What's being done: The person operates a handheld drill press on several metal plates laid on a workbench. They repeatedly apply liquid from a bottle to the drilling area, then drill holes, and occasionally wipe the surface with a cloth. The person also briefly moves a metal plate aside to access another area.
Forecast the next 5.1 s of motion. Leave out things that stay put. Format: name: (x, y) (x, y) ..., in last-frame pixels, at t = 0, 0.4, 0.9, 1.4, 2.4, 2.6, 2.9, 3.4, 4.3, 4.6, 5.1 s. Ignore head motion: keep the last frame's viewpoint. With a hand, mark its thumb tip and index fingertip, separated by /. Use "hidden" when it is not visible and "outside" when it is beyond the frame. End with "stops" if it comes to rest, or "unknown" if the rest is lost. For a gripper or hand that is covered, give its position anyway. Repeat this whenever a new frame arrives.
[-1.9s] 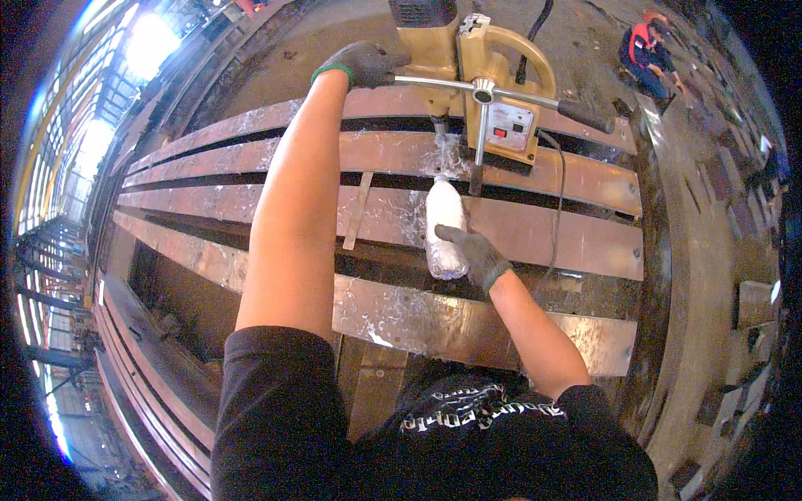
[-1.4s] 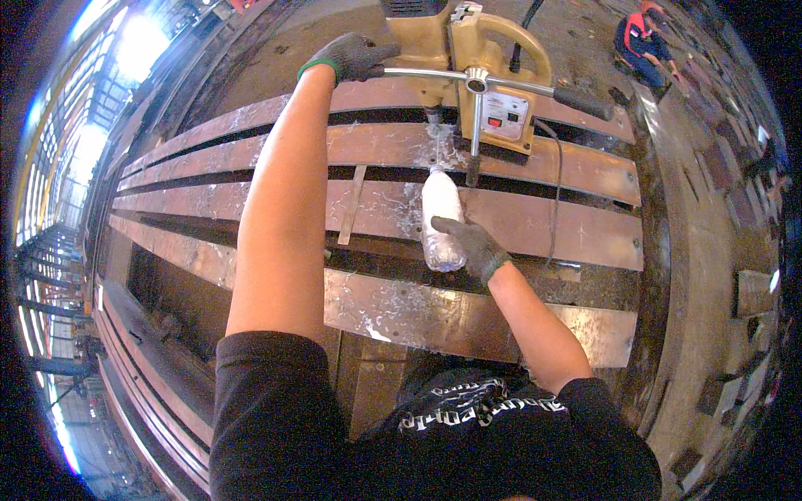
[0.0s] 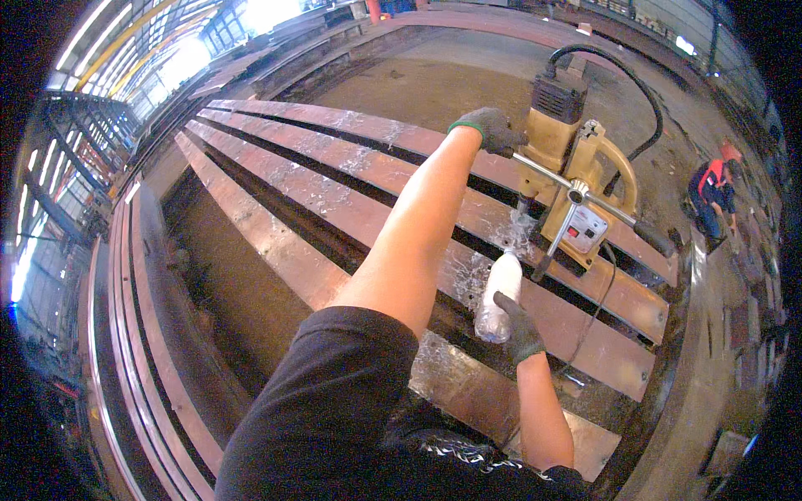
plastic bottle of white coolant: (500, 297) (505, 298) (505, 297) (499, 298) (516, 297) (516, 293) (517, 288) (516, 293) (512, 294) (504, 298) (504, 298)
left hand: (511, 151)/(507, 143) (525, 148)/(510, 144) (530, 146)/(508, 150) (525, 145)/(506, 147) (538, 149)/(528, 144) (536, 145)/(525, 136) (540, 148)/(524, 138) (539, 154)/(526, 143) (550, 148)/(537, 143) (534, 147)/(516, 147) (531, 153)/(514, 154)
right hand: (498, 296)/(494, 290) (503, 296)/(499, 292) (502, 298)/(497, 295) (496, 298)/(493, 297) (513, 299)/(506, 297) (507, 293)/(494, 292) (507, 291)/(490, 288) (513, 292)/(503, 291) (515, 296)/(507, 293) (500, 297)/(498, 293) (499, 299)/(498, 297)

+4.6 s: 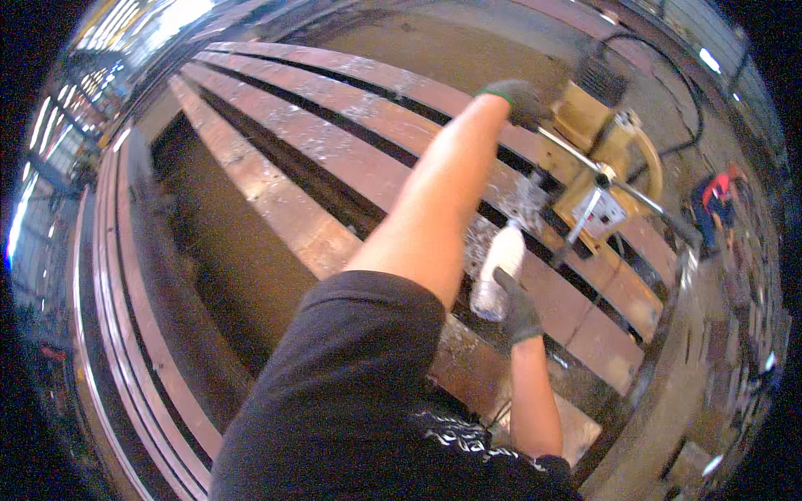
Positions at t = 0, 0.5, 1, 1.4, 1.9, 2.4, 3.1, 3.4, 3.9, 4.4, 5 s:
left hand: (547, 120)/(527, 116) (544, 125)/(524, 123) (523, 133)/(539, 117) (524, 132)/(533, 117) (531, 128)/(523, 119) (531, 128)/(522, 120) (526, 134)/(534, 122) stops

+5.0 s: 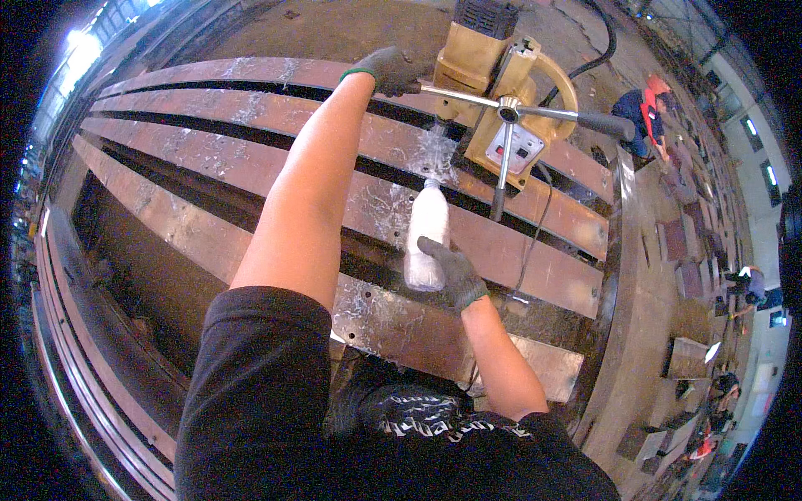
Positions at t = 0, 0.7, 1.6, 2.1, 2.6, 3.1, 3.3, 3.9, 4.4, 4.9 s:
yellow magnetic drill press: (503, 99) (494, 99) (534, 125) (518, 86) (493, 89) (505, 99) (498, 97) (499, 98) (497, 98) (493, 100)
plastic bottle of white coolant: (427, 237) (426, 245) (444, 331) stops
thin flat metal strip: hidden hidden hidden hidden (378, 211) (343, 182) (370, 155) (419, 137) (433, 165) (345, 154)
left hand: (420, 85)/(421, 79) (415, 94)/(408, 83) (622, 97)/(605, 81) (624, 119)/(604, 98) (559, 195)/(543, 181) (329, 209)/(326, 200) (368, 174)/(363, 165) (425, 160)/(417, 159) (424, 174)/(416, 171) (353, 181)/(346, 182)
right hand: (421, 241)/(419, 235) (414, 272)/(425, 243) (526, 205)/(545, 192) (502, 160)/(519, 146) (497, 166)/(502, 154) (486, 162)/(486, 163) (484, 161)/(487, 159) stops

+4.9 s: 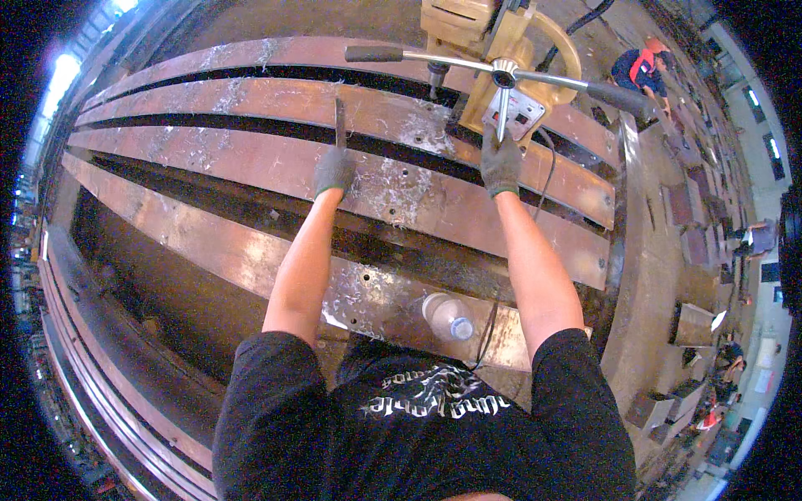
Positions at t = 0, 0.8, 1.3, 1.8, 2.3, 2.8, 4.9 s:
yellow magnetic drill press: (496, 65) (500, 47) (501, 52) (479, 38) (522, 47) (518, 43) (512, 96)
thin flat metal strip: (340, 129) (341, 166) stops
left hand: (351, 156)/(344, 158) outside outside outside outside outside unknown
right hand: (488, 125)/(494, 128) (501, 142)/(512, 150) (600, 109)/(599, 101) (583, 43)/(588, 44) (607, 95)/(606, 90) (595, 82)/(597, 80) (593, 101)/(603, 100)

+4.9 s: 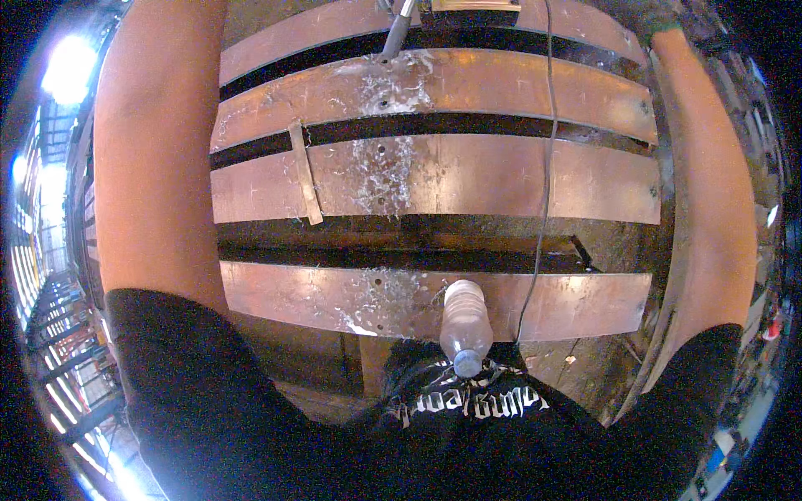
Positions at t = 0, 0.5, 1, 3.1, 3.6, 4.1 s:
yellow magnetic drill press: (457, 9) (442, 1) outside outside outside outside
right hand: outside outside outside (493, 5)/(508, 6) (469, 19)/(476, 24) (436, 19)/(439, 43)

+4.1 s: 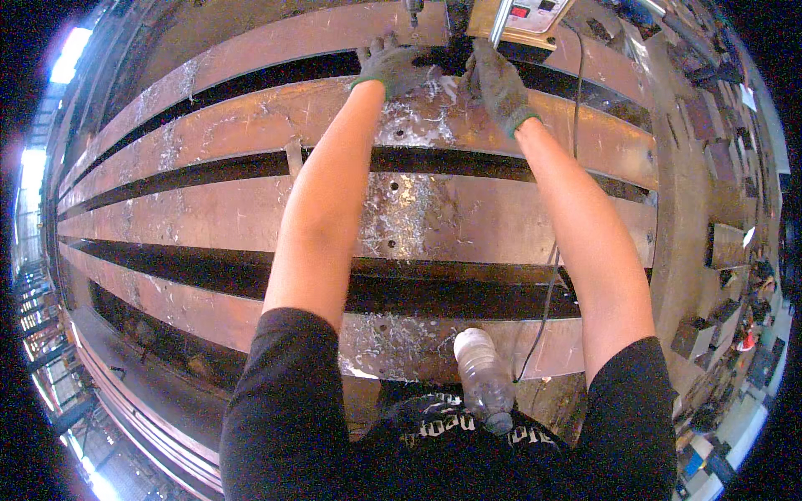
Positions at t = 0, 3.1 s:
right hand: (474, 44)/(468, 70) (591, 30)/(608, 0)

